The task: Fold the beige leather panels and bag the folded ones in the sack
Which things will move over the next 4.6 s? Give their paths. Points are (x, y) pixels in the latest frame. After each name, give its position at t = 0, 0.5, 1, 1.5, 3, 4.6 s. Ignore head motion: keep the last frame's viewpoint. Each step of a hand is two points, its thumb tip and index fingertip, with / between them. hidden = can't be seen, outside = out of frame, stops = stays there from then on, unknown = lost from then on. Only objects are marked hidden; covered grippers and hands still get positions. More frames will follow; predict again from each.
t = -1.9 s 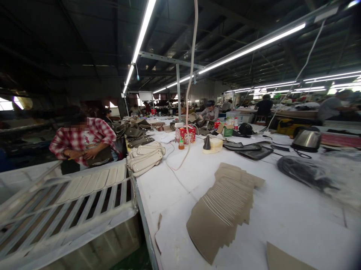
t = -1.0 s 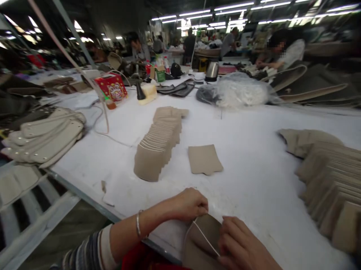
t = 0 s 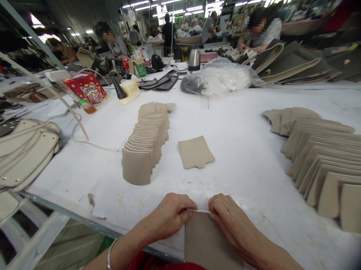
beige leather panel: (209, 241) (214, 244) (219, 245) (220, 245) (217, 242) hidden
left hand: (190, 214)/(199, 218) (204, 212)/(202, 220) (213, 216)/(215, 222) (211, 216)/(214, 224) (206, 210)/(207, 217) (200, 169)/(198, 152)
right hand: (214, 212)/(214, 220) (217, 212)/(216, 219) (222, 221)/(220, 217) (227, 220)/(232, 225) (210, 213)/(217, 223) unknown

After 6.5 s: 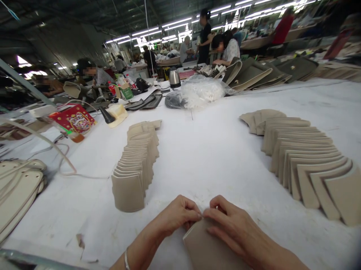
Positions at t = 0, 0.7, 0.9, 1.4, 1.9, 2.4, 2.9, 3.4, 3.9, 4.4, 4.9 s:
beige leather panel: (208, 246) (209, 255) (213, 259) (216, 260) (206, 253) (207, 252) (205, 254) (206, 255) (212, 259) (217, 258) (218, 256)
left hand: (201, 220)/(201, 224) (203, 224)/(202, 226) (206, 227)/(205, 232) (209, 228)/(208, 231) (194, 212)/(196, 216) (194, 223)/(198, 222) (191, 226)/(198, 230) (195, 225)/(199, 232) (207, 227)/(204, 235) stops
right hand: (215, 225)/(204, 219) (211, 227)/(207, 227) (212, 230)/(210, 230) (215, 233)/(214, 229) (212, 244)/(217, 249) (214, 227)/(207, 229) (213, 224)/(208, 230) (213, 225)/(209, 232) (213, 226)/(216, 234) (218, 228)/(220, 233) (225, 229)/(230, 232)

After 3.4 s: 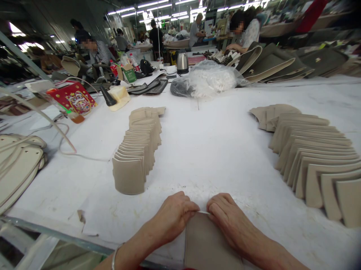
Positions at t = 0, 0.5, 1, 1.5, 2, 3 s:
beige leather panel: (209, 243) (212, 247) (216, 247) (216, 246) (222, 248) (214, 243)
left hand: (195, 213)/(199, 219) (207, 215)/(204, 222) (208, 216)/(206, 224) (206, 216)/(205, 224) (217, 220)/(213, 228) (203, 217)/(204, 220)
right hand: (214, 214)/(210, 220) (215, 215)/(217, 223) (219, 218)/(220, 222) (227, 219)/(231, 222) (233, 221)/(235, 224) (231, 217)/(241, 224)

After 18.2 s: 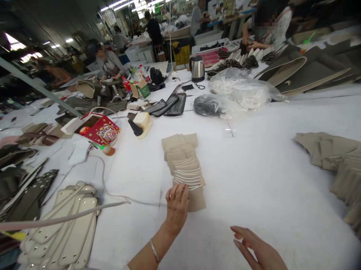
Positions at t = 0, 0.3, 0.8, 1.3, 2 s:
left hand: (186, 197)/(188, 187) (186, 194)/(188, 188) (184, 192)/(186, 175) (187, 194)/(190, 177) (193, 197)/(190, 166)
right hand: (236, 237)/(230, 227) (223, 223)/(218, 216) (216, 214)/(212, 210) (215, 213)/(211, 209) (213, 203)/(209, 201)

